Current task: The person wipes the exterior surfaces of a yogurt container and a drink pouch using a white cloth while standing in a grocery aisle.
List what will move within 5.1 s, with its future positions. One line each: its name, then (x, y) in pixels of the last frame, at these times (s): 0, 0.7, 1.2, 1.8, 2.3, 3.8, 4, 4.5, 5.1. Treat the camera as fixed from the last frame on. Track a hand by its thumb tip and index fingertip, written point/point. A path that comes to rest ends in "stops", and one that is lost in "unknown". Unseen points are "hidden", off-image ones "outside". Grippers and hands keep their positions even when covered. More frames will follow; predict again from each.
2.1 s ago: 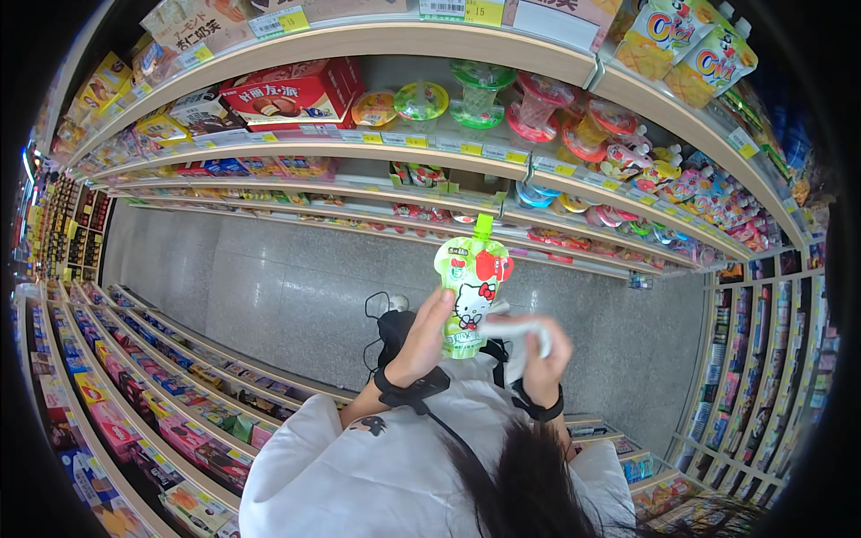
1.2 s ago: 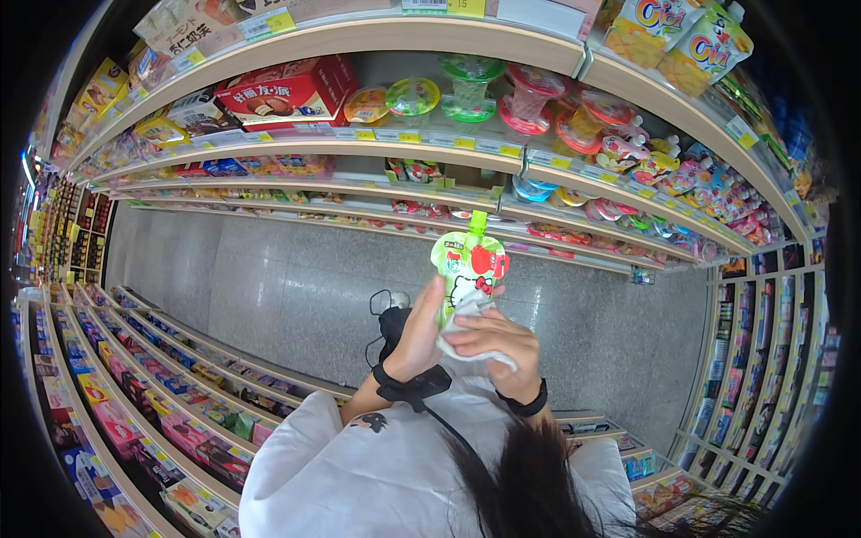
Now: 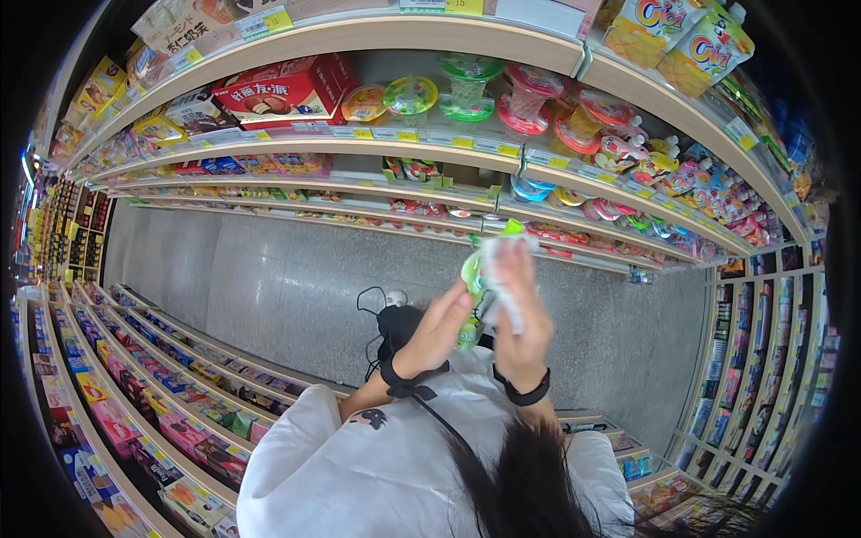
green Hello Kitty drink pouch: (480, 285) (457, 280) (443, 277) (442, 286) (425, 280) (454, 301) (444, 296) (431, 286) (432, 286)
white cloth: (503, 278) (488, 338) (459, 298) (481, 324) (447, 319) (512, 311) (460, 288) (518, 323) (437, 316)
left hand: (464, 296)/(480, 271) (414, 267)/(469, 256) (421, 280)/(444, 263) (424, 293)/(431, 263) (411, 276)/(414, 242) (432, 302)/(476, 281) (428, 296)/(462, 279) (406, 275)/(456, 244) (405, 273)/(461, 243)
right hand: (502, 299)/(491, 268) (516, 343)/(487, 342) (462, 330)/(449, 305) (493, 306)/(476, 293) (456, 339)/(450, 311) (552, 329)/(541, 294) (460, 323)/(460, 285) (543, 315)/(513, 303) (450, 345)/(428, 324)

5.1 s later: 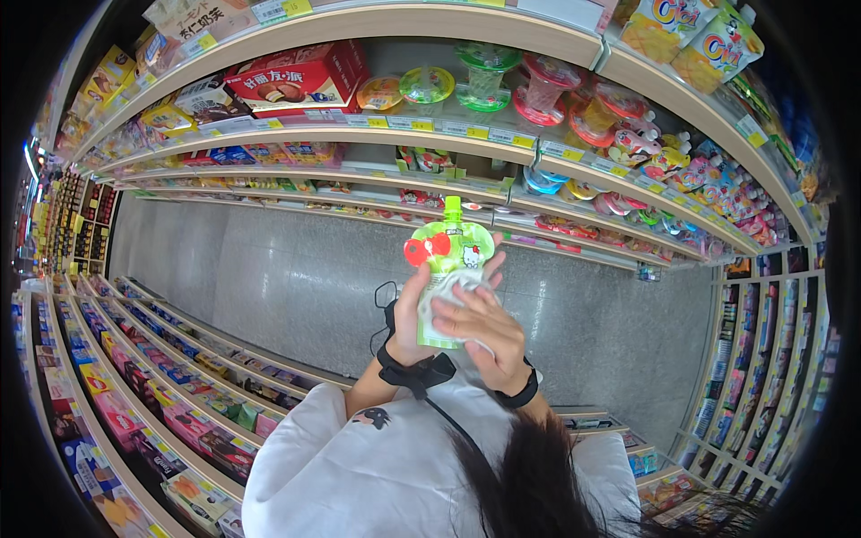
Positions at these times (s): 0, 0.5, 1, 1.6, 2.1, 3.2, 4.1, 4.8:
green Hello Kitty drink pouch: (449, 273) (460, 282) (432, 264) (445, 283) (439, 272) (488, 214) hidden hidden
white cloth: (455, 304) (552, 298) (461, 312) (467, 259) (460, 338) (495, 242) (510, 201) (497, 225)
left hand: (424, 259)/(479, 231) (437, 266)/(490, 242) (401, 247)/(455, 219) (430, 278)/(464, 257) (414, 261)/(456, 230) (469, 213)/(472, 206) (481, 184)/(484, 174) (420, 169)/(417, 170)
right hand: (467, 334)/(446, 312) (594, 297)/(558, 277) (472, 329)/(459, 307) (462, 300)/(448, 269) (488, 339)/(465, 345) (503, 213)/(502, 202) (503, 193)/(516, 177) (432, 177)/(439, 175)

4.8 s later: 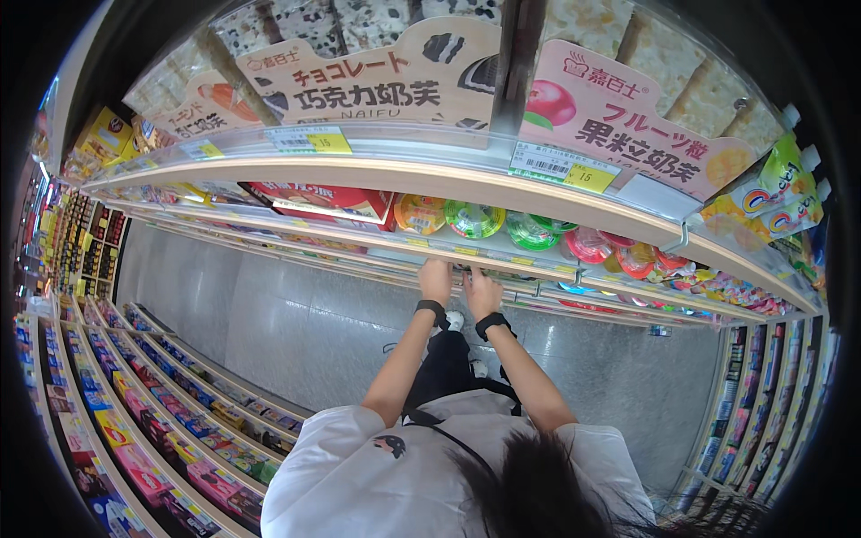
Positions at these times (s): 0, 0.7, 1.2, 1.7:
green Hello Kitty drink pouch: hidden (489, 372) (524, 415) (532, 427)
white cloth: (528, 332) (509, 384) (618, 406) (538, 417)
left hand: (451, 261)/(448, 260) (471, 361)/(470, 349) (501, 394)/(537, 385) (509, 412)/(529, 401)
right hand: (463, 271)/(470, 267) (506, 353)/(501, 351) (613, 414)/(657, 374) (535, 441)/(521, 423)

